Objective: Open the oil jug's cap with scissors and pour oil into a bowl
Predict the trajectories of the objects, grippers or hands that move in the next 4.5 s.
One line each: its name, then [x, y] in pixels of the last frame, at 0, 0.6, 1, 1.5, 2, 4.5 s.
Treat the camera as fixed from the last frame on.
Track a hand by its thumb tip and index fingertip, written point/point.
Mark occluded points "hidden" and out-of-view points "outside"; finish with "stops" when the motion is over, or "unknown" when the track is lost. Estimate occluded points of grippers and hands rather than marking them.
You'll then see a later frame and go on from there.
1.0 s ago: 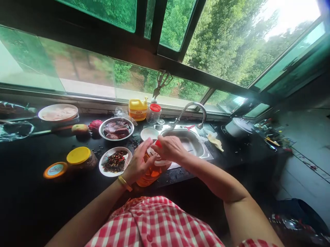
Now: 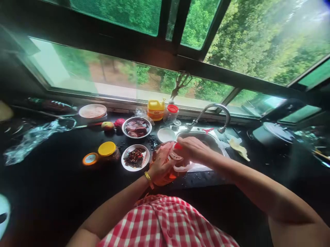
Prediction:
red jug cap: [177, 145] [175, 147] [175, 150] [198, 136] [170, 181] [109, 150]
kitchen scissors: [179, 84] [179, 84] [179, 84] [179, 84] [179, 84] [184, 79]
left hand: [175, 158]/[175, 144] [176, 160]/[174, 144] [176, 161]/[173, 144] [172, 154]/[172, 142] [172, 183]/[177, 172] [131, 154]/[125, 147]

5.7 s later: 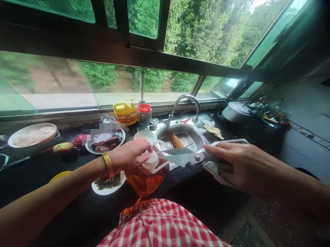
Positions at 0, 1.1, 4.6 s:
kitchen scissors: [200, 157] [196, 130] hidden
left hand: [151, 156]/[150, 156] [148, 163]/[150, 164] [148, 165]/[150, 162]
right hand: [216, 166]/[201, 151] [198, 149]/[188, 143] unknown

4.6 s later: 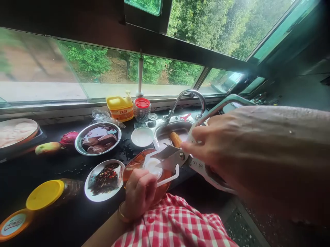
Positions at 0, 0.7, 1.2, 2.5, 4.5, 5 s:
large clear oil jug: [146, 174] [148, 173] [148, 172] [148, 173] [154, 174] [153, 173]
kitchen scissors: hidden [180, 159] hidden [189, 160] hidden hidden
left hand: [153, 180]/[155, 178] [152, 180]/[155, 178] [152, 179]/[156, 178] [153, 177]/[155, 177] [158, 184]/[156, 169] outside

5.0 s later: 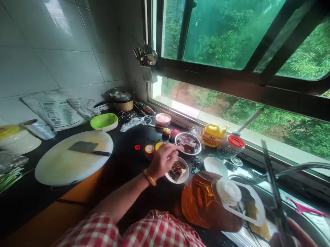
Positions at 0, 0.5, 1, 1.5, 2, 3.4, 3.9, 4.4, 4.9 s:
large clear oil jug: [214, 201] [214, 201] [214, 201] [214, 201] [214, 201] [204, 195] [205, 196] stops
kitchen scissors: hidden [130, 151] [132, 146] [130, 133] [143, 146] stops
small knife: hidden hidden hidden hidden hidden [257, 190] [257, 184] [252, 180] [248, 176]

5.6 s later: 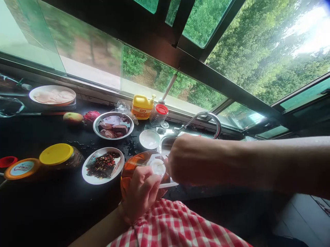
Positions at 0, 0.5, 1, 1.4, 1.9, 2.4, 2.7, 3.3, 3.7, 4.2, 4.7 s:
small knife: [164, 163] [164, 163] [161, 164] [159, 165] [162, 167] [170, 165] [171, 166] [168, 166] [168, 166] [168, 166] [174, 158]
right hand: [179, 168]/[191, 174] [176, 159]/[175, 164] unknown

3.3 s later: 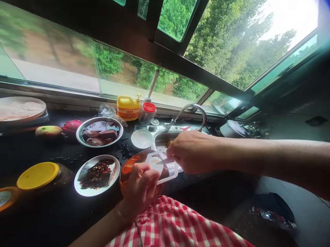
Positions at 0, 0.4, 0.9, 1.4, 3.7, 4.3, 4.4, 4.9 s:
small knife: [165, 161] [165, 161] [164, 161] [169, 153] hidden [172, 160] [172, 161] [168, 166]
right hand: [179, 161]/[178, 163] [184, 158]/[183, 161] [181, 158]/[181, 163] [178, 163]/[181, 164] [170, 172]/[179, 176] [185, 158]/[184, 162] [188, 157]/[185, 162] [189, 164]/[171, 169]

